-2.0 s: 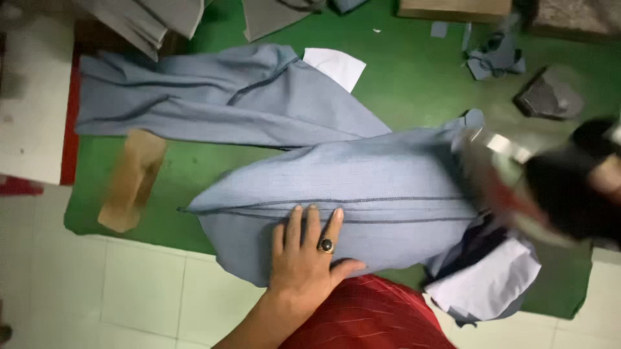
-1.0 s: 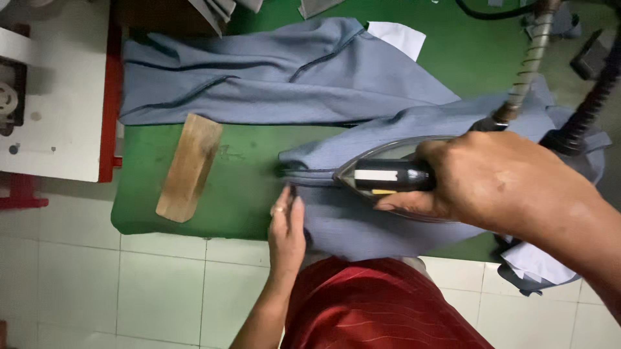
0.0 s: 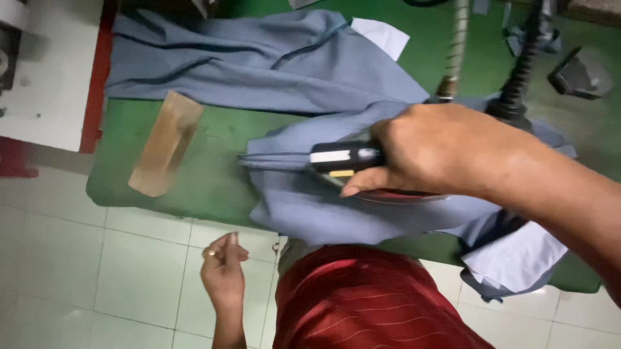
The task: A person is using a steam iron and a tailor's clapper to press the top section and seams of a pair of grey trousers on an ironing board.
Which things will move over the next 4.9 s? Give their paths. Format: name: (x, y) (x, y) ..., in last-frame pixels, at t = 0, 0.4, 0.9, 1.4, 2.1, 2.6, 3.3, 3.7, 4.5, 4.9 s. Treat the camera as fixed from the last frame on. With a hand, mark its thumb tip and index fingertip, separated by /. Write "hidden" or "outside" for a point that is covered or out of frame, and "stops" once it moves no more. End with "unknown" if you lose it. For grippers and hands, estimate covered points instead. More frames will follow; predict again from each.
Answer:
steam iron: (408, 167) (498, 170) (547, 164) (484, 185) (356, 159) (291, 166) (507, 193) (527, 199) (614, 204) outside
wooden tailor's clapper: (166, 144) (166, 144) (166, 144) (166, 144) (170, 142) (181, 225) (459, 140) (347, 173) (444, 171) (508, 169)
left hand: (235, 245)/(239, 244) (410, 275)/(415, 261) (417, 278)/(441, 249) (372, 143)/(374, 122) (190, 148)/(162, 116) (145, 220)/(185, 213) (404, 221)/(428, 123) (364, 213)/(386, 172) (465, 214)/(498, 170) (535, 209)/(569, 168)
right hand: (347, 202)/(399, 168) (461, 173)/(518, 166) (529, 132)/(562, 136) (464, 214)/(505, 186) (280, 175)/(358, 174) (232, 219)/(284, 180) (462, 153)/(497, 163) (487, 162)/(532, 181) (606, 168)/(618, 197) outside

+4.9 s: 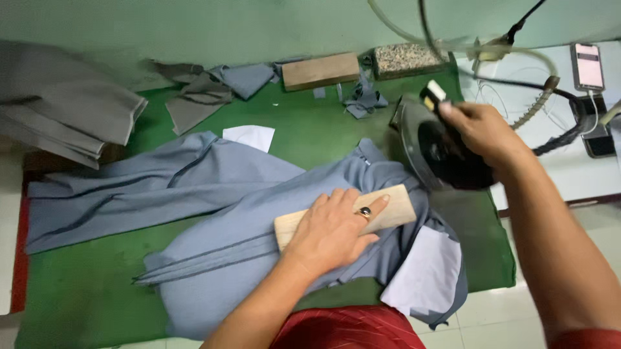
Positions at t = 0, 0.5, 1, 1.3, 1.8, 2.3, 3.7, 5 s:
steam iron: (444, 145) (417, 86) (381, 107) (381, 107) (381, 107) (381, 107) (198, 270) (195, 277)
wooden tailor's clapper: (344, 218) (239, 265) (115, 282) (114, 291) stops
blue-grey trousers: (281, 194) (281, 194) (258, 225) (259, 229) (214, 240) (62, 278) stops
left hand: (376, 244)/(385, 204) (266, 285)/(268, 247) (127, 291)/(100, 270) (164, 295)/(149, 275) (281, 339)/(270, 310) (246, 296)/(208, 227) (255, 348)/(272, 326) (150, 294)/(121, 276)
right hand: (442, 112)/(448, 135) (423, 44)/(431, 67) (377, 213)/(381, 199) (397, 197)/(407, 199) unknown

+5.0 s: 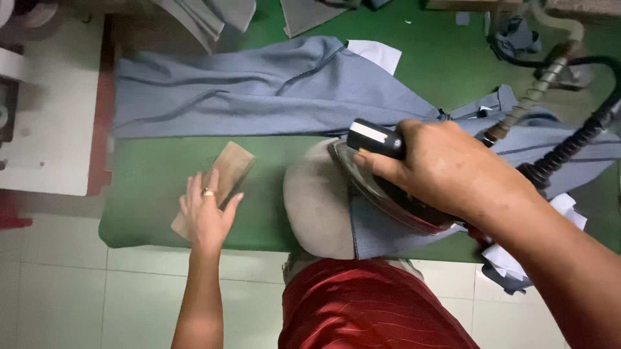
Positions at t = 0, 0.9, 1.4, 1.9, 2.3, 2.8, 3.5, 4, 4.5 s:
steam iron: (417, 184) (350, 173) (403, 192) (402, 185) (381, 185) (423, 187) (445, 193) (438, 186) (415, 181)
wooden tailor's clapper: (215, 189) (215, 189) (215, 189) (215, 189) (215, 189) (215, 189) (215, 189) (215, 188) (207, 227)
left hand: (242, 201)/(215, 177) (398, 268)/(424, 250) (386, 266)/(418, 251) (409, 283)/(415, 265) (410, 280)/(419, 265) (296, 236)/(310, 204) (366, 137)/(336, 144) (246, 183)/(221, 155) (205, 215)/(193, 203)
right hand: (357, 162)/(410, 172) (286, 198)/(317, 169) (363, 216)/(396, 193) (346, 223)/(373, 191) (331, 217)/(353, 191) (364, 209)/(390, 195) (400, 218)/(442, 206) (391, 210)/(421, 197) (350, 209)/(384, 193)

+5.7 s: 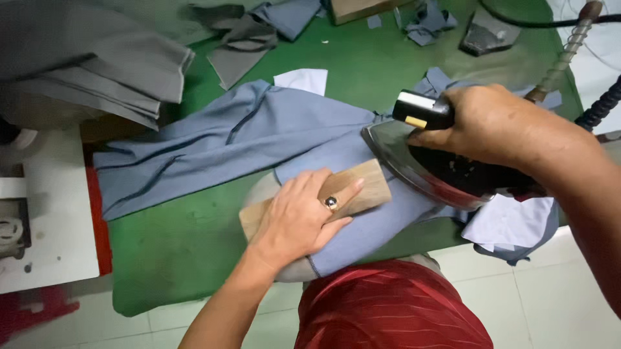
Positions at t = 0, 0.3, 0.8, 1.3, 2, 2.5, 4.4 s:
steam iron: (451, 160) (462, 155) (439, 169) (414, 188) (371, 187) (351, 185) hidden
wooden tailor's clapper: (315, 201) (331, 190) (277, 233) (262, 246) (238, 246) (213, 217) (274, 180)
left hand: (354, 227)/(364, 186) (360, 220)/(370, 178) (304, 245)/(301, 208) (292, 256)/(284, 220) (257, 264)/(231, 230) (223, 230)/(185, 185) (279, 216)/(250, 175)
right hand: (413, 146)/(441, 132) (419, 143)/(446, 128) (409, 184)/(432, 168) (382, 216)/(404, 193) (324, 222)/(353, 194) (303, 216)/(328, 192) unknown

